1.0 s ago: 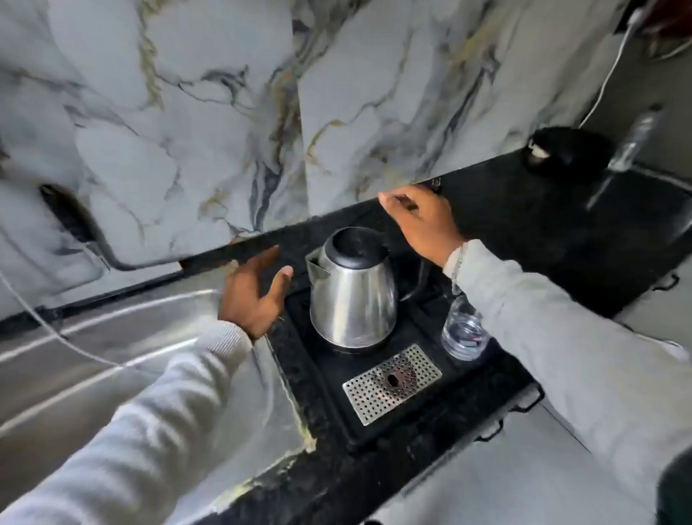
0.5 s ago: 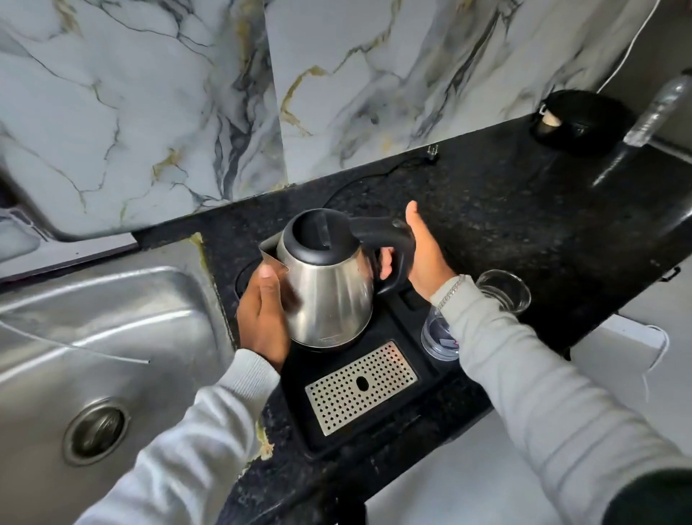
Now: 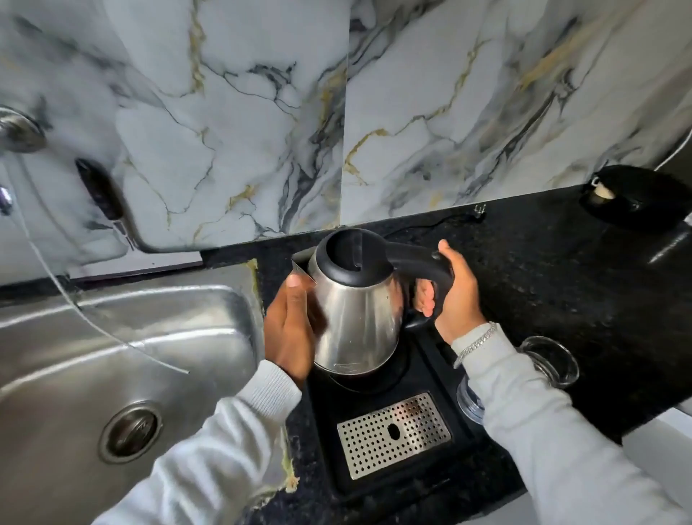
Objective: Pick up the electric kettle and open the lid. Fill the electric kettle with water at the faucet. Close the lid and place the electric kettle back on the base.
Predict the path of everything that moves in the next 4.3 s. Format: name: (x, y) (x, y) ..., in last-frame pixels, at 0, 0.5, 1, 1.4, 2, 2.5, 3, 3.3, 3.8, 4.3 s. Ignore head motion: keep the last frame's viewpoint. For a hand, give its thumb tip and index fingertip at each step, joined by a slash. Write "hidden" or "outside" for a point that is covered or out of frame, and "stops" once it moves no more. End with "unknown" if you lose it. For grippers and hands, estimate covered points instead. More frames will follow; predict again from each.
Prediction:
stainless steel electric kettle: (355, 305) (178, 313) (61, 347) (62, 322) (38, 281) (36, 280) (34, 278) (50, 283) (55, 299) (214, 311)
left hand: (293, 276)/(322, 297) (162, 279)/(148, 258) (95, 267)/(101, 233) outside outside/(4, 205) outside/(3, 200) outside outside (19, 286)/outside (136, 273)/(179, 288)
right hand: (433, 241)/(414, 273) (264, 248)/(258, 293) (171, 275)/(150, 300) (152, 257)/(149, 297) (134, 233)/(120, 261) (131, 230)/(122, 260) (129, 228)/(120, 258) (143, 232)/(137, 262) (182, 230)/(164, 262) (327, 236)/(315, 271)

